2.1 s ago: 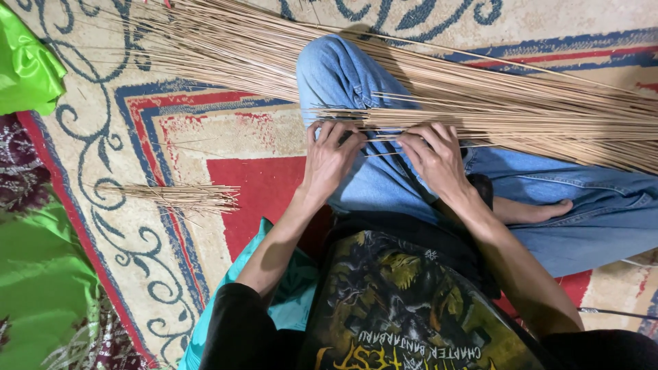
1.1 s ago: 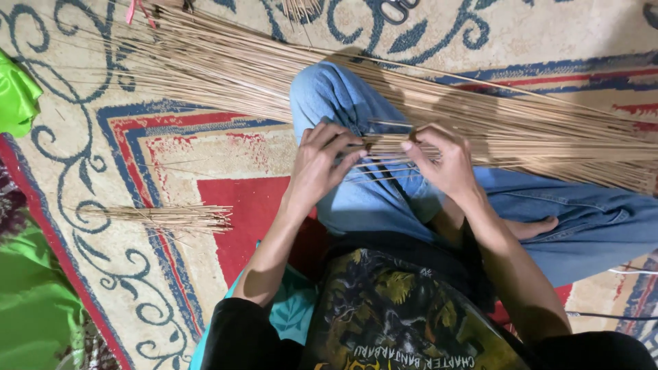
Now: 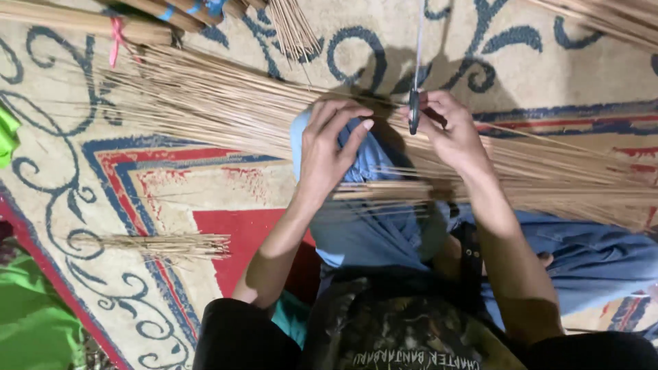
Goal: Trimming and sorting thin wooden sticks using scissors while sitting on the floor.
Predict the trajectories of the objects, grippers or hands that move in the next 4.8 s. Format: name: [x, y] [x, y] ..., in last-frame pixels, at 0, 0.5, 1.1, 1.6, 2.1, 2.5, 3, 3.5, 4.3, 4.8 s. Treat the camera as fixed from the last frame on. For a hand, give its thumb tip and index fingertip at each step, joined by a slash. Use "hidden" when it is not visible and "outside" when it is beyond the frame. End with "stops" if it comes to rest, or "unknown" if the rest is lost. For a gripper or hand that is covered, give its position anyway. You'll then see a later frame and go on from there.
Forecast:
black-handled scissors: [415, 84] [437, 241] [445, 305] [431, 306] [440, 292] [447, 292] [452, 274] [426, 307] [410, 293] [411, 305]
long stick bundle with pink tie: [509, 193] [509, 193] [509, 193] [509, 193] [512, 194] [511, 206] [509, 202] [494, 203] stops
left hand: [370, 122]/[372, 112] [374, 227]/[373, 223] [374, 231]/[370, 229] [368, 226]/[361, 222] [361, 204]/[360, 200] [367, 222]/[365, 218] [355, 227]/[359, 202] [369, 238]/[362, 232] [364, 224]/[363, 226] [368, 227]/[364, 227]
right hand: [407, 114]/[411, 100] [444, 245]/[413, 237] [437, 297]/[419, 277] [430, 295]/[411, 283] [442, 288]/[418, 273] [454, 293]/[421, 272] [450, 276]/[430, 257] [433, 307]/[416, 286] [417, 295]/[409, 277] [414, 302]/[405, 297]

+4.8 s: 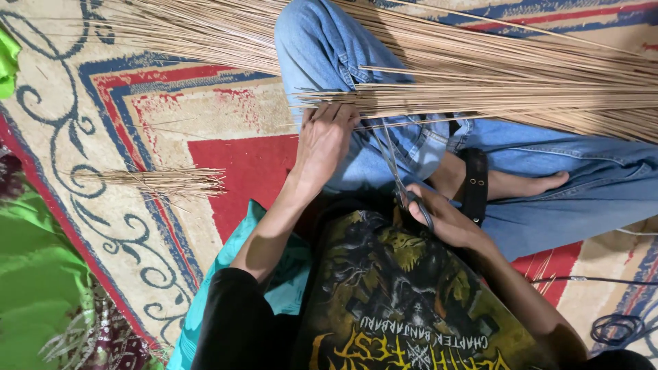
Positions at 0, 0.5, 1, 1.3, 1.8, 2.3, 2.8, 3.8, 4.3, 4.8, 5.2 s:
black-handled scissors: [400, 184] [372, 152] [372, 147] [371, 146] [372, 149] [376, 162] [427, 129] outside outside outside outside
few short stick pieces: hidden hidden hidden hidden hidden [331, 118] [329, 96] outside outside hidden hidden
left hand: [359, 119]/[355, 120] [360, 127]/[358, 127] [360, 128]/[358, 127] [359, 126]/[359, 125] [360, 126]/[360, 127] [343, 118]/[343, 115] [325, 100]/[327, 100] outside outside [310, 24]/[307, 3] [362, 140]/[359, 130]
right hand: [408, 203]/[400, 205] [381, 173]/[374, 182] [381, 166]/[373, 173] [376, 168]/[371, 170] [371, 174]/[375, 170] [384, 178]/[377, 188] [423, 166]/[426, 156] outside outside [406, 70]/[387, 39] [394, 137]/[392, 127]

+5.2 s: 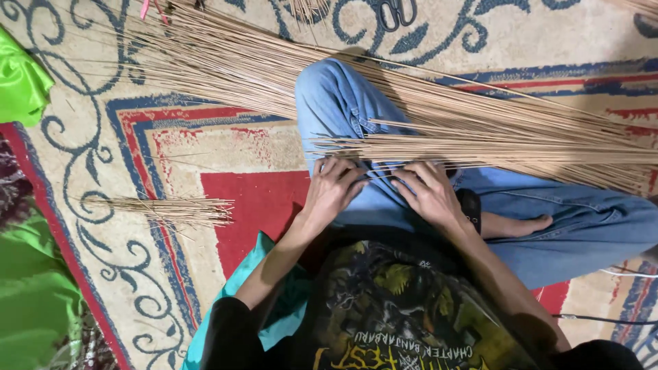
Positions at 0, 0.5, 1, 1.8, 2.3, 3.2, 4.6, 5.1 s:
black-handled scissors: [395, 7] [395, 7] [395, 7] [395, 7] [390, 4] [427, 169] [381, 200] [382, 203]
left hand: [367, 183]/[364, 174] [359, 179]/[359, 176] [369, 181]/[367, 175] [356, 114]/[354, 109] outside [374, 183]/[370, 176] [366, 186]/[367, 184] [366, 186]/[369, 186]
right hand: [395, 182]/[393, 173] [400, 179]/[401, 173] [400, 176]/[397, 173] [422, 86]/[421, 78] [382, 9]/outside [437, 196]/[428, 189] [391, 230]/[388, 230] [384, 226]/[393, 223]

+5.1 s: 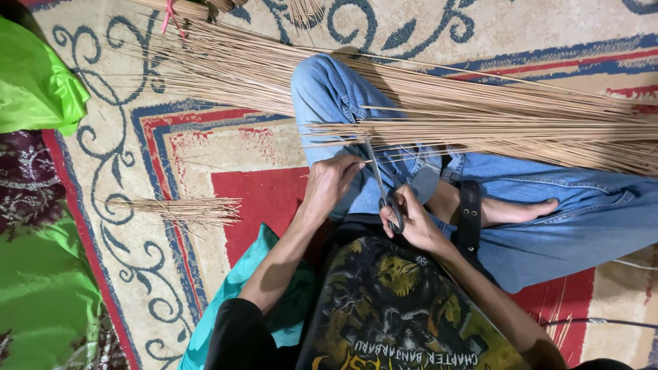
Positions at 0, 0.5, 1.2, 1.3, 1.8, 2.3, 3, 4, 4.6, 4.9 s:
black-handled scissors: [383, 191] [406, 215] [383, 23] [376, 15] [381, 17] stops
long stick bundle with pink tie: [504, 132] [504, 132] [504, 132] [504, 132] [504, 132] [504, 132] [531, 131] [527, 144] [543, 152] [544, 146]
short thin stick piece: [344, 165] [327, 140] [306, 68] [304, 42] outside hidden hidden hidden hidden hidden
left hand: [361, 165]/[365, 165] [328, 143]/[334, 145] [299, 40]/[304, 43] [297, 19]/[300, 23] outside [342, 62]/[342, 50] [413, 144]/[406, 140] [377, 116]/[378, 106] [385, 122]/[383, 114] [420, 131]/[414, 122]
right hand: [383, 208]/[392, 206] [413, 228]/[408, 230] [391, 39]/[392, 32] [379, 25]/[382, 16] [328, 14]/[326, 11] [368, 108]/[374, 80] [449, 142]/[461, 137] [459, 141]/[467, 133] [438, 145]/[443, 137] [455, 146]/[461, 127]

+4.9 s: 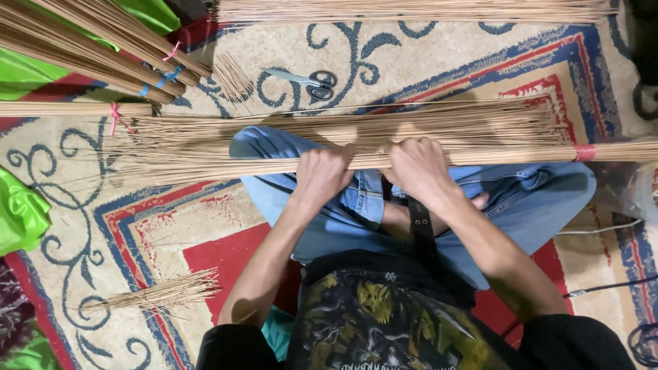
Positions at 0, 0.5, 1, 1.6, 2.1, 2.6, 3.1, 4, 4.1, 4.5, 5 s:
long stick bundle with pink tie: [458, 156] [492, 154] [483, 158] [466, 173] [455, 173] [445, 172] [444, 171] [436, 174] [436, 173] [440, 173] [445, 174]
left hand: [352, 169]/[345, 163] [353, 153]/[350, 146] [361, 161]/[371, 151] [377, 174]/[370, 171] [376, 184]/[370, 160] [313, 175]/[310, 168] [309, 171]/[309, 168] [300, 182]/[297, 187] [301, 182]/[295, 189] [300, 180]/[294, 192] [302, 182]/[301, 183]
right hand: [390, 173]/[390, 155] [491, 162]/[490, 151] [499, 163]/[507, 171] [448, 180]/[445, 165] [407, 185]/[404, 161] [367, 183]/[361, 166] [344, 175]/[344, 163] [324, 195]/[337, 175] [323, 193]/[337, 178] [326, 183]/[340, 183] [322, 196]/[330, 178]

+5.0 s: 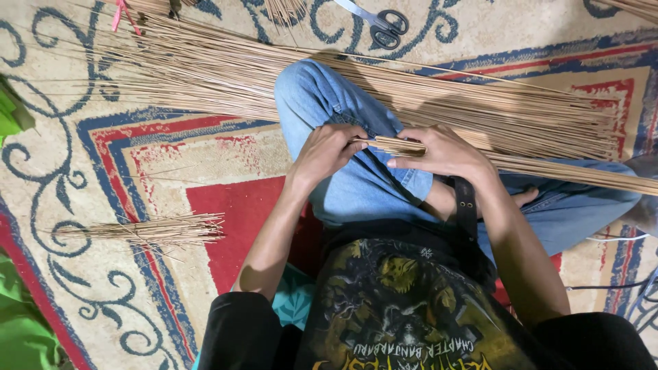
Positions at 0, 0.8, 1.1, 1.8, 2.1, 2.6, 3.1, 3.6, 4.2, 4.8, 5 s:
black-handled scissors: [372, 17] [372, 17] [372, 17] [372, 17] [372, 17] [372, 17] [370, 14] [379, 26] [426, 100] [411, 210] [412, 219]
left hand: [366, 144]/[365, 145] [361, 145]/[362, 139] [360, 144]/[361, 135] [359, 149]/[356, 144] [358, 142]/[359, 132] [360, 91]/[359, 86] [373, 26]/[373, 0] [365, 5]/outside [374, 149]/[371, 147] [374, 162]/[370, 162] [373, 165]/[371, 164]
right hand: [389, 165]/[395, 144] [399, 151]/[402, 131] [399, 147]/[398, 132] [396, 150]/[408, 125] [397, 139]/[404, 140] [396, 94]/[399, 99] [384, 37]/[384, 20] [387, 46]/[387, 29] [426, 121]/[432, 113] [409, 246]/[416, 219] [408, 248]/[420, 237]

